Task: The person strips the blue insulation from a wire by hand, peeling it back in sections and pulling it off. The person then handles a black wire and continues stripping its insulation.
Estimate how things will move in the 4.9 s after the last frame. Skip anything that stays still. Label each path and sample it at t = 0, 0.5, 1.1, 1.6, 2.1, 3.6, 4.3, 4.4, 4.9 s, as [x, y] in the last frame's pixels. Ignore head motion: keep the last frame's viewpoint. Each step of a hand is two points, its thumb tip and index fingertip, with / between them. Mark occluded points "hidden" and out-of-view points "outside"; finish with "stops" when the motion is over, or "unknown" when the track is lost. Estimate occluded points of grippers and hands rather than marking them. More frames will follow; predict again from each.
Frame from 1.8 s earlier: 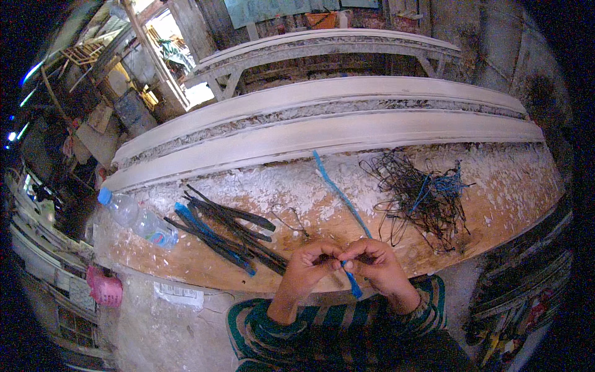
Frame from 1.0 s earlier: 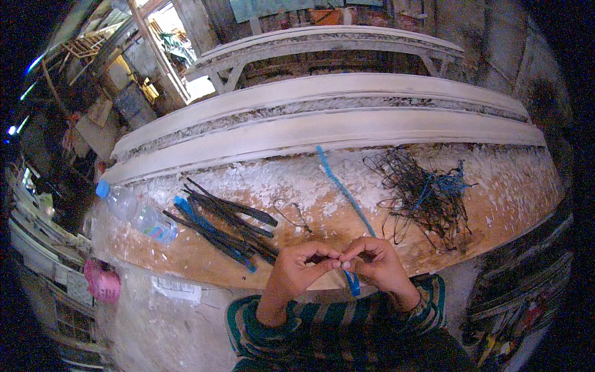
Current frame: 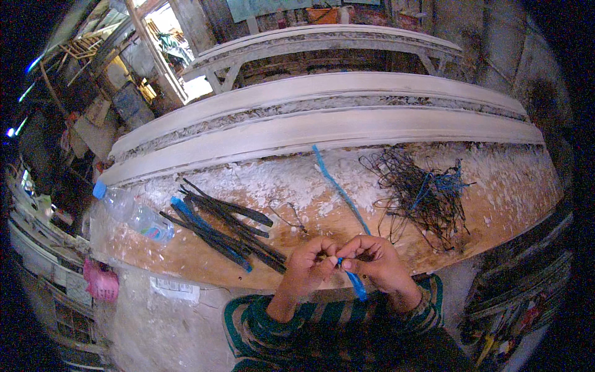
blue plastic strip: [355, 280] [352, 284] [345, 276] [338, 273] [336, 271] [327, 253] [359, 236] [359, 236] [334, 257]
left hand: [336, 257]/[333, 257] [330, 262]/[327, 257] [331, 251]/[335, 246] [324, 238]/[325, 238] [329, 249]/[336, 243] [320, 240]/[319, 236] [343, 255]/[336, 227] [340, 254]/[335, 227] [322, 242]/[319, 233]
right hand: [342, 266]/[340, 259] [342, 271]/[340, 255] [338, 258]/[346, 240] [335, 262]/[338, 256] [339, 267]/[345, 261] [327, 260]/[332, 262] [351, 239]/[354, 234] [352, 239]/[355, 233] [355, 275]/[346, 269]

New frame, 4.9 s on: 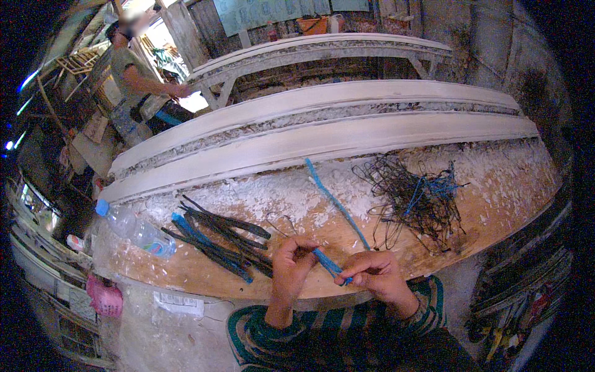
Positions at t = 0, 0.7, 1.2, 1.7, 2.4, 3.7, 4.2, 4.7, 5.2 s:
blue plastic strip: [330, 265] [372, 257] [304, 265] [325, 263] [352, 257] [359, 255] [305, 266] [336, 265] [371, 262]
left hand: [319, 251]/[315, 243] [369, 289]/[360, 288] [288, 246]/[280, 244] [309, 254]/[307, 248] [343, 271]/[333, 267] [357, 284]/[345, 276] [295, 245]/[287, 246] [325, 257]/[324, 250] [369, 297]/[361, 287]
right hand: [350, 282]/[341, 276] [376, 238]/[367, 228] [329, 297]/[323, 289] [342, 285]/[339, 276] [364, 242]/[361, 234] [366, 235]/[363, 227] [327, 300]/[321, 288] [339, 280]/[348, 273] [374, 235]/[380, 229]

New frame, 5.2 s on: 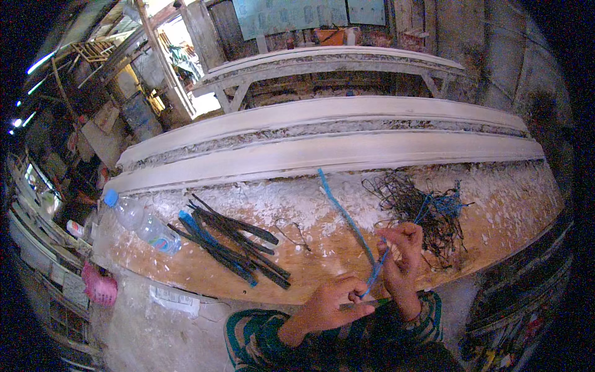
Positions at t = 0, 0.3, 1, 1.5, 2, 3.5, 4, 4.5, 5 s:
blue plastic strip: [376, 272] [346, 261] [352, 266] [366, 273] [313, 280] [374, 270] [343, 260] [311, 265] [384, 236]
left hand: [371, 306]/[364, 296] [325, 266]/[319, 261] [337, 273]/[337, 268] [364, 305]/[354, 300] [311, 254]/[303, 256] [368, 309]/[368, 303] [323, 266]/[322, 259] [295, 244]/[294, 251] [315, 247]/[318, 243]
right hand: [380, 248]/[386, 242] [366, 267]/[369, 257] [358, 279]/[367, 274] [373, 253]/[373, 244] [326, 315]/[323, 306] [377, 250]/[379, 246] [360, 264]/[364, 259] [328, 286]/[331, 283] [388, 257]/[390, 254]

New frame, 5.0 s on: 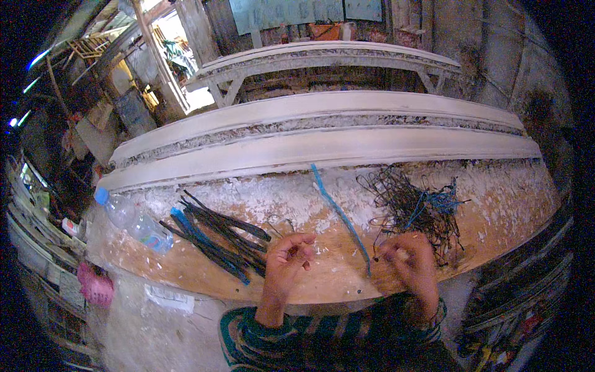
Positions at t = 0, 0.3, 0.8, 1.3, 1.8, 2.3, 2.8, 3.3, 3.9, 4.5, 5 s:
blue plastic strip: [379, 233] [418, 213] [411, 216] stops
blue plastic strip: [341, 214] [341, 214] [341, 214] [307, 249] [330, 266] [343, 270] [359, 204] [333, 236] [328, 236] [313, 230] [309, 229]
left hand: [308, 245]/[312, 240] [305, 243]/[304, 236] [305, 242]/[305, 235] [312, 253]/[327, 239] [297, 271]/[301, 256] [277, 259]/[279, 248] [303, 249]/[303, 242] [330, 253]/[330, 249] [333, 257]/[333, 252] [321, 249]/[323, 249] [318, 248]/[320, 248]
right hand: [383, 255]/[385, 251] [413, 221]/[422, 202] [359, 259]/[357, 240] [337, 283]/[329, 268] [373, 271]/[370, 266] [411, 273]/[409, 275] [416, 240]/[409, 235] [337, 260]/[337, 255] [338, 256]/[343, 256] [333, 261]/[335, 258] [331, 269]/[327, 260]

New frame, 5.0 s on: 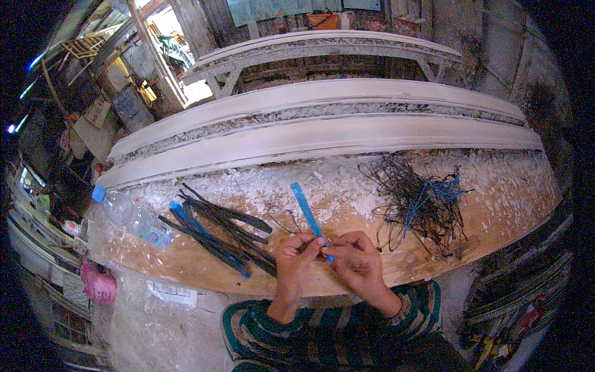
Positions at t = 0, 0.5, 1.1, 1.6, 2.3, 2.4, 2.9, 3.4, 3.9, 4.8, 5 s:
blue plastic strip: [311, 219] [304, 227] [297, 233] [332, 237] [358, 227] [364, 228] [367, 232] [361, 233] [343, 253] [370, 239] [366, 236]
left hand: [320, 239]/[322, 239] [327, 244]/[329, 243] [319, 244]/[320, 241] [335, 255]/[330, 252] [332, 256]/[333, 250] [333, 255]/[333, 248] [335, 253]/[334, 245] [339, 263]/[337, 262] [344, 264]/[318, 248] [338, 262]/[337, 251] [341, 260]/[321, 240]
right hand: [334, 260]/[330, 252] [345, 251]/[346, 248] [335, 255]/[336, 252] [342, 251]/[345, 252] [343, 267]/[340, 262] [344, 264]/[342, 258] [344, 259]/[347, 253] [345, 256]/[350, 254] [350, 251]/[351, 253] [351, 263]/[352, 254] [350, 260]/[353, 255]

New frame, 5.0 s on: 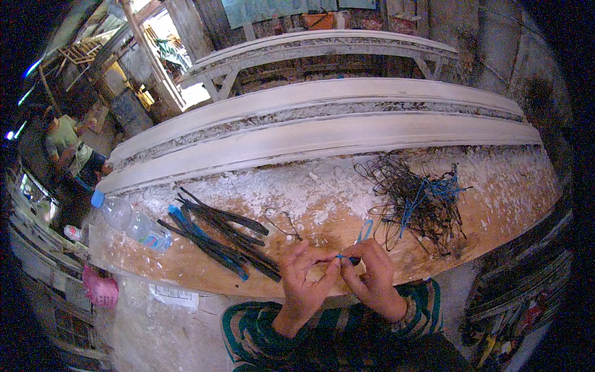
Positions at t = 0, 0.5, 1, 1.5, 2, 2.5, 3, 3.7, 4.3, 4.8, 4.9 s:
blue plastic strip: [362, 237] [342, 255] [340, 257] [338, 251] [339, 248] [335, 253] [330, 254] [331, 265] [325, 256] stops
left hand: [337, 261]/[316, 242] [336, 259]/[331, 253] [333, 256]/[332, 249] [335, 268]/[335, 260] [331, 265]/[332, 259] [325, 256]/[326, 249] [320, 251]/[320, 247] [314, 256]/[312, 254] [331, 262]/[333, 250] [323, 255]/[324, 252] [322, 254]/[323, 253]
right hand: [347, 261]/[350, 256] [341, 261]/[341, 258] [343, 261]/[344, 258] [338, 269]/[342, 260] [338, 269]/[339, 264] [334, 262]/[330, 244] [331, 262]/[328, 251] [338, 276]/[330, 265] [336, 266]/[336, 263] [331, 270]/[335, 270] [331, 270]/[335, 270]

